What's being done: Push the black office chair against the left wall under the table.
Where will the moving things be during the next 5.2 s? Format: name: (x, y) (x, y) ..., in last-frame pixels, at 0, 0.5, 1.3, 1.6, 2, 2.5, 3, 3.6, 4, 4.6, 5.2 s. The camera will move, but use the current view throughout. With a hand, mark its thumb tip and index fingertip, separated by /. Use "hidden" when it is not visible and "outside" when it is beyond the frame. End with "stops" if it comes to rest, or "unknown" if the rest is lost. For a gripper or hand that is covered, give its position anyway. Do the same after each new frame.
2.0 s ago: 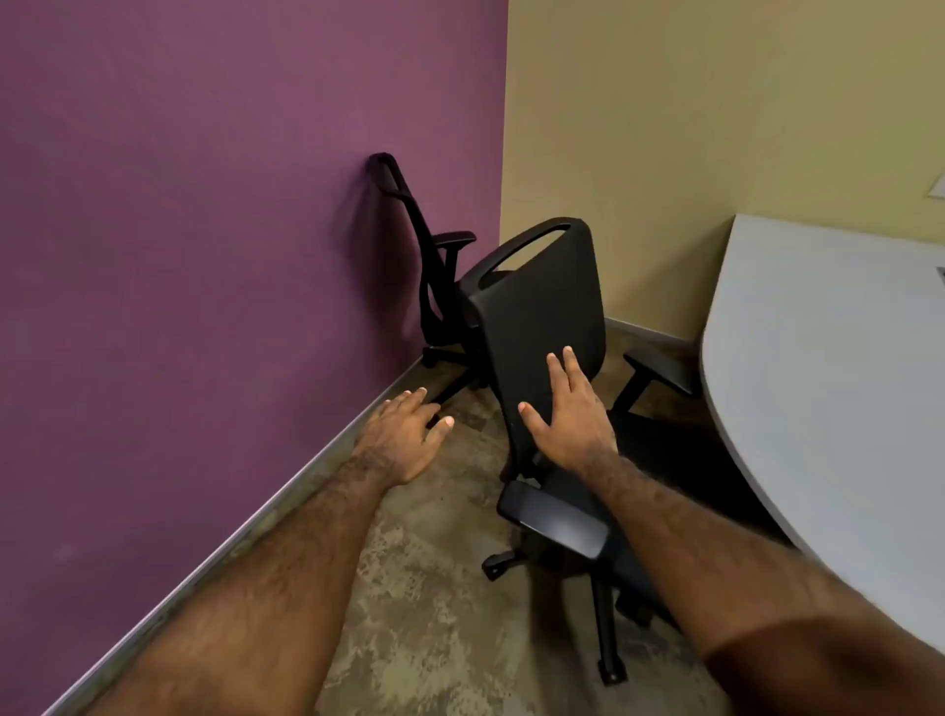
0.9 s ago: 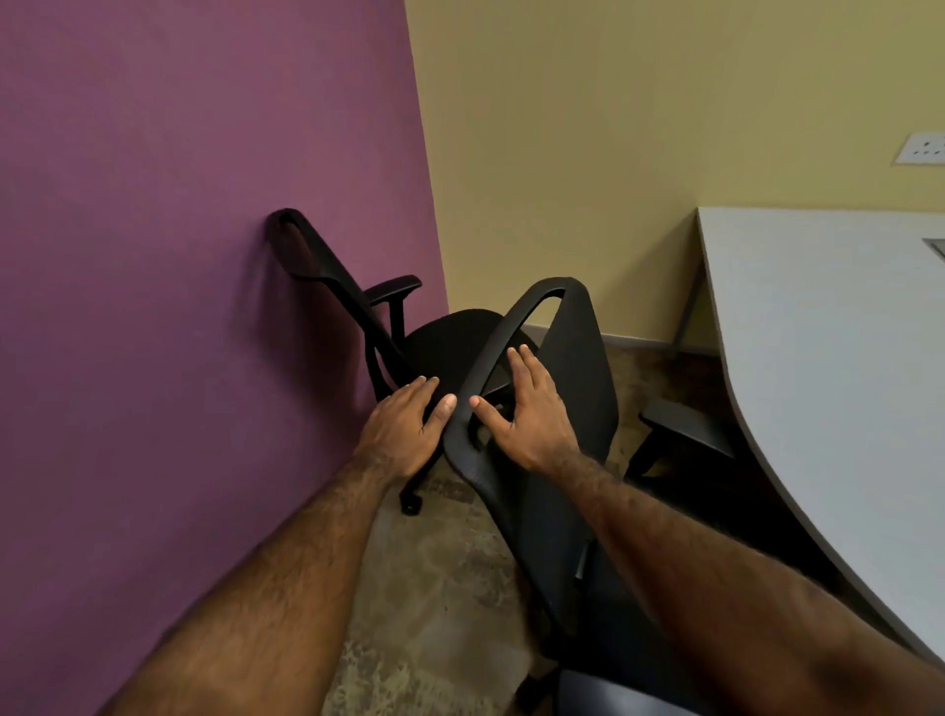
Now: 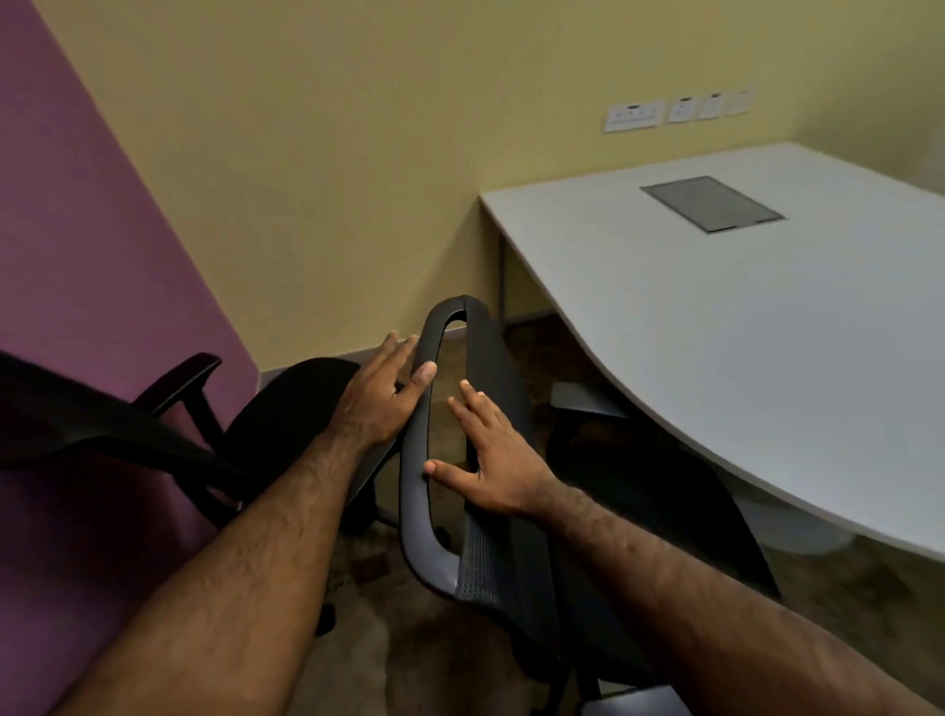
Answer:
black office chair: (539, 517) (559, 523) (583, 554) (576, 566) (577, 583) (598, 554) (608, 500) (585, 478) (586, 472) (589, 480) (539, 418)
left hand: (429, 364)/(413, 335) (450, 332)/(456, 331) (459, 360)/(453, 379) (467, 434)/(442, 442) (478, 522)/(455, 508) (518, 443)/(490, 440) (555, 363)/(524, 366) (537, 328)/(514, 336) (534, 333)/(511, 340) (544, 340)/(526, 344) (380, 330)/(385, 307)
right hand: (427, 462)/(451, 394) (389, 465)/(429, 473) (465, 524)/(477, 570) (517, 612)/(566, 645) (625, 677)/outside (649, 562)/(691, 633) (651, 441)/(679, 498) (597, 397)/(628, 453) (612, 394)/(653, 437) (617, 407)/(654, 469) (442, 376)/(472, 359)

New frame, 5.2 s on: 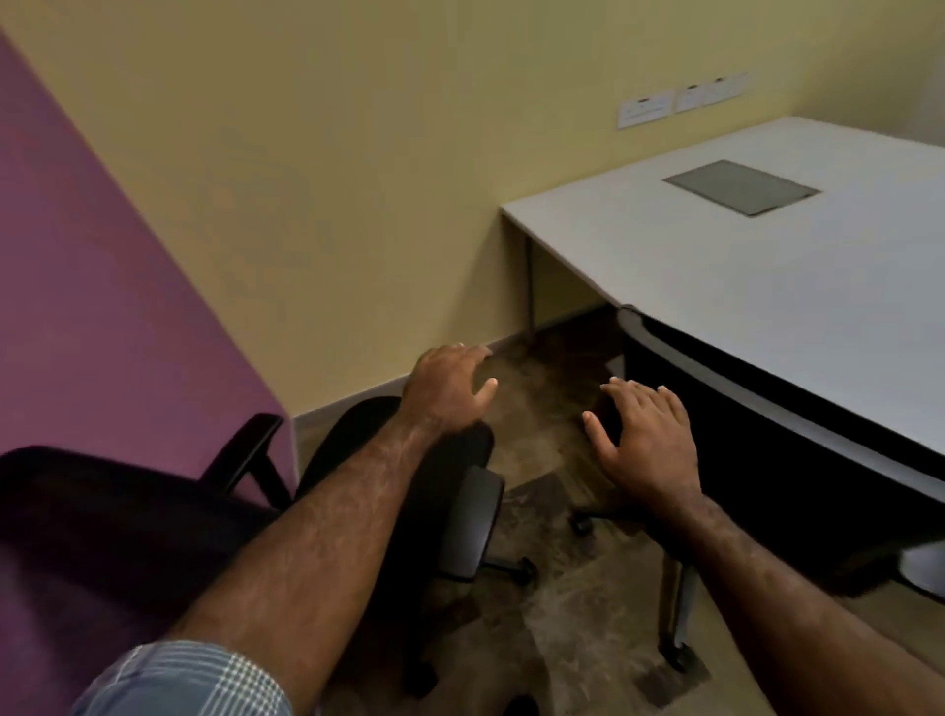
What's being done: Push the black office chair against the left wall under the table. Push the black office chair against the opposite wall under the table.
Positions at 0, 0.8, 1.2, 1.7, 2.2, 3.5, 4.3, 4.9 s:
black office chair: (236, 539) (252, 550) (235, 535) (267, 486) (301, 418) (434, 311) (454, 283) (472, 271)
left hand: (492, 381)/(483, 353) (27, 497)/(1, 500) outside (56, 434)/(47, 424) (165, 340)/(145, 337) (360, 223)/(362, 236) (411, 189)/(410, 198) (432, 175)/(427, 179)
right hand: (587, 419)/(606, 392) (62, 688)/(79, 582) (58, 676)/(20, 611) (116, 575)/(106, 509) (223, 427)/(240, 363) (417, 260)/(453, 262) (424, 222)/(461, 230) (442, 204)/(476, 211)

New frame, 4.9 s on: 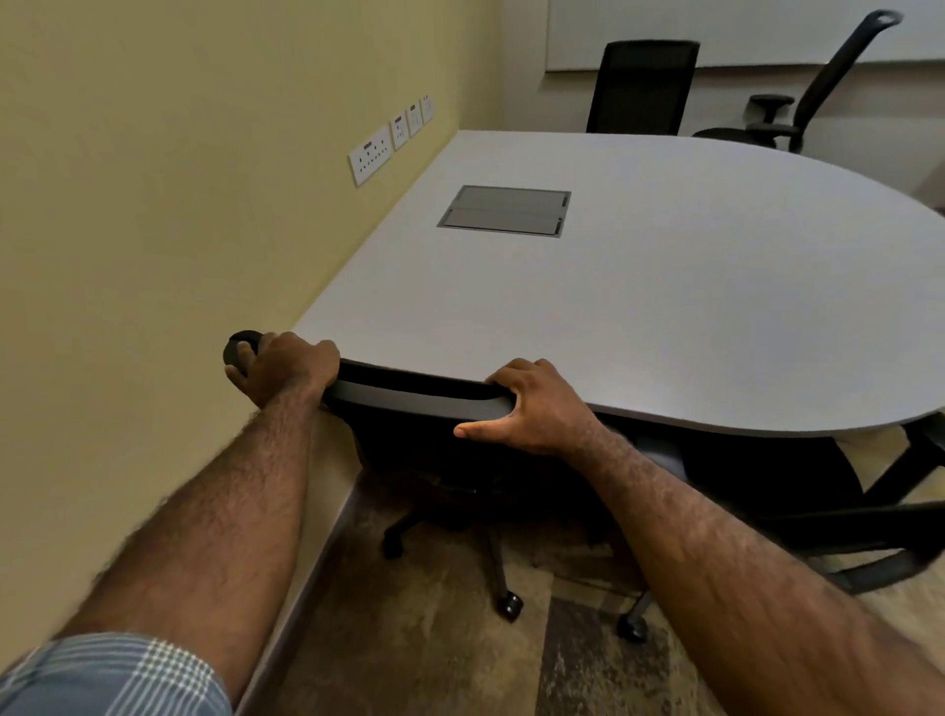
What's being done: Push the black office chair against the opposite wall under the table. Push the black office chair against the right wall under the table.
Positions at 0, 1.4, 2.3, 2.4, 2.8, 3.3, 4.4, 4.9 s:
black office chair: (805, 517) (805, 517) (805, 517) (805, 517) (874, 555) (867, 564) (847, 705) (866, 657)
black office chair: (436, 450) (443, 399) stops
left hand: (317, 355)/(296, 362) (347, 284)/(330, 296) (725, 342)/(686, 299) (821, 362)/(785, 316) outside outside outside/(922, 679) outside
right hand: (458, 427)/(487, 392) (481, 357)/(505, 306) outside outside outside outside outside outside

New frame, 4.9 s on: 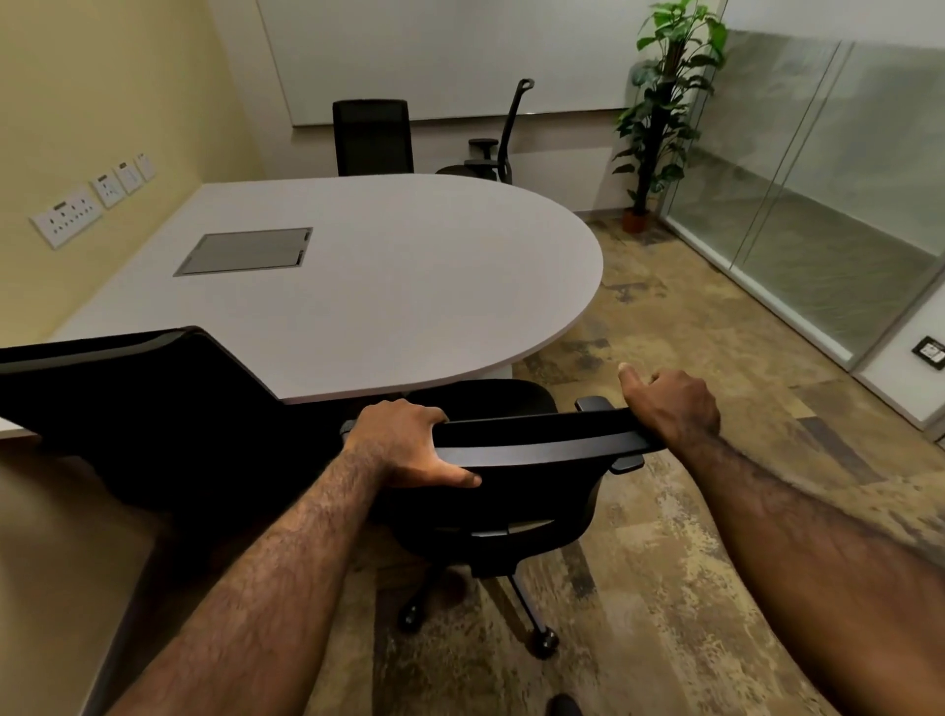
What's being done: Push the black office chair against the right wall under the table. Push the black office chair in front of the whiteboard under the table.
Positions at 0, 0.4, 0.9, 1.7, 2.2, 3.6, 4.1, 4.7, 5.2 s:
black office chair: (495, 495) (483, 446) (483, 424) (480, 395) (479, 388) (600, 319) hidden hidden hidden
left hand: (485, 477)/(452, 412) (476, 413)/(437, 370) (505, 375)/(464, 346) (474, 335)/(432, 324) (471, 330)/(428, 324) (670, 213)/(648, 209) (702, 198)/(684, 197) (714, 172)/(694, 175) (682, 158)/(667, 161)
right hand: (627, 366)/(650, 397) (581, 322)/(606, 352) (584, 323)/(593, 338) (559, 289)/(563, 302) (554, 283)/(557, 299) (730, 212)/(742, 216) (760, 195)/(771, 194) (764, 168)/(768, 168) (728, 150)/(731, 150)

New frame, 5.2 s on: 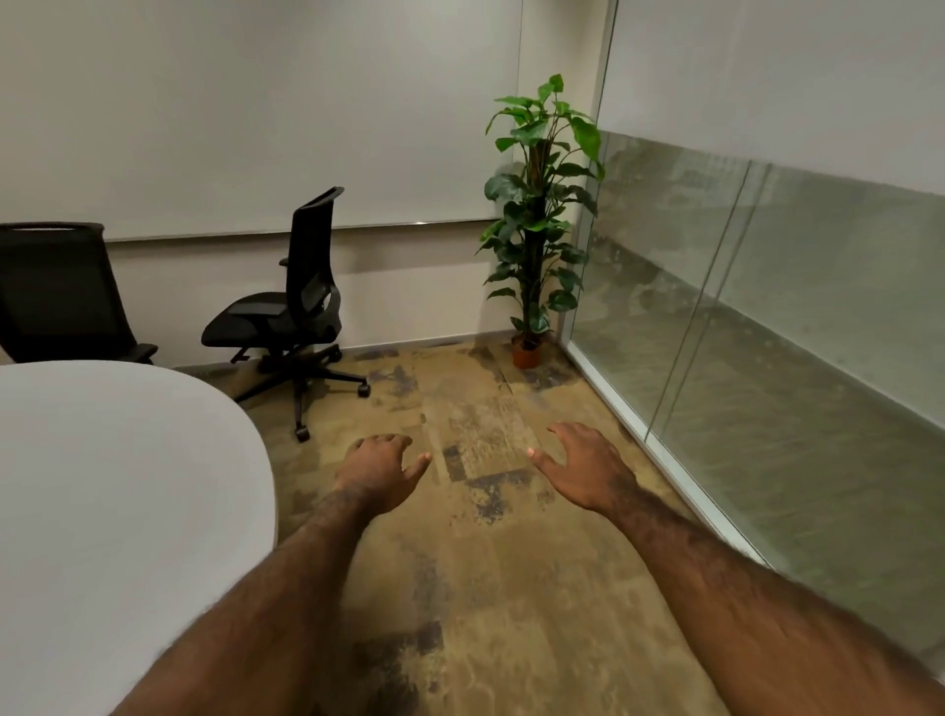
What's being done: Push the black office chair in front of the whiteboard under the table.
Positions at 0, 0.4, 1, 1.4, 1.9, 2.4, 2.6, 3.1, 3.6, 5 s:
black office chair: (291, 314) (291, 314) (291, 314) (291, 314) (291, 314) (291, 314) (301, 305) (302, 314) (317, 318) (313, 367)
left hand: (428, 454)/(408, 440) (413, 377)/(396, 371) (392, 305)/(376, 305) (372, 272)/(357, 273) (338, 234)/(325, 235) (314, 202)/(293, 201) (314, 197)/(296, 209) (324, 195)/(301, 216) (350, 196)/(329, 220) (349, 213)/(341, 236)
right hand: (530, 447)/(549, 424) (490, 363)/(504, 352) (448, 278)/(457, 275) (423, 255)/(429, 253) (389, 227)/(393, 226) (348, 205)/(350, 203) (340, 185)/(345, 184) (329, 187)/(328, 187) (341, 193)/(341, 192) (305, 210)/(310, 220)

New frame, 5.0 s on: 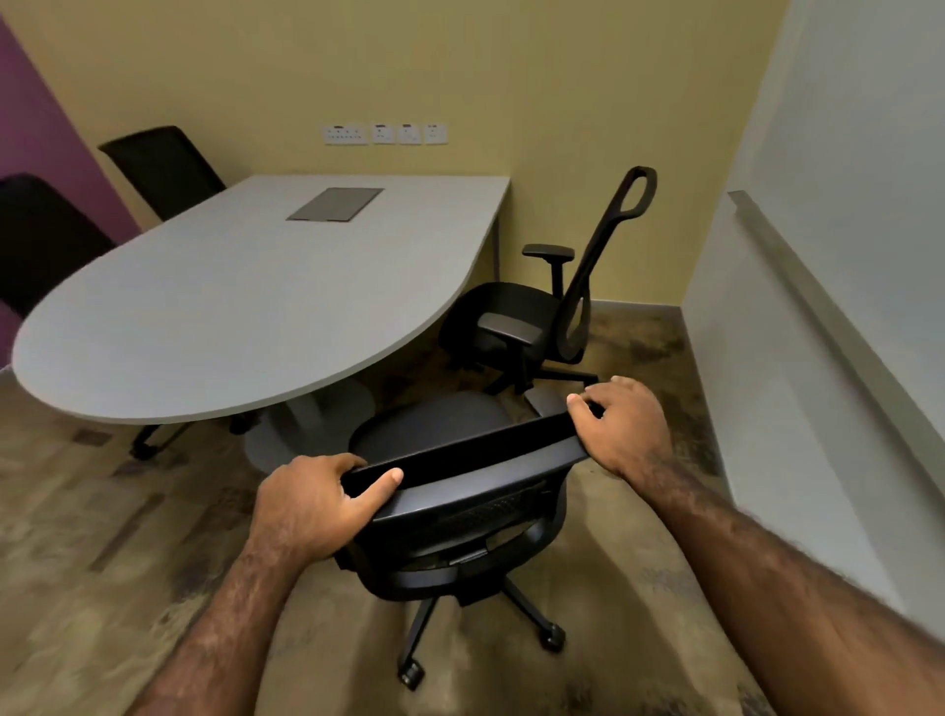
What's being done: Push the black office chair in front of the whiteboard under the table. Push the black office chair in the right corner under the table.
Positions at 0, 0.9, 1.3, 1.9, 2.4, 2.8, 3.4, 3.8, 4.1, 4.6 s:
black office chair: (461, 517) (411, 451) (410, 441) (406, 435) (354, 462) stops
black office chair: (534, 317) (534, 317) (534, 317) (534, 317) (534, 317) (534, 317) (555, 310) (541, 318) (542, 316) (547, 306)
left hand: (395, 471)/(372, 463) (378, 347)/(355, 369) (359, 325)/(341, 350) (392, 283)/(353, 316) (483, 233)/(448, 248) (545, 203)/(520, 208) (661, 194)/(616, 190) (650, 212)/(619, 205) (657, 203)/(629, 195) (653, 195)/(626, 185)
right hand: (575, 395)/(579, 421) (498, 290)/(492, 301) (480, 276)/(473, 284) (471, 259)/(466, 262) (532, 206)/(527, 206) (603, 160)/(599, 165) (643, 167)/(641, 169) (640, 181)/(645, 188) (640, 180)/(642, 176) (636, 168)/(634, 166)

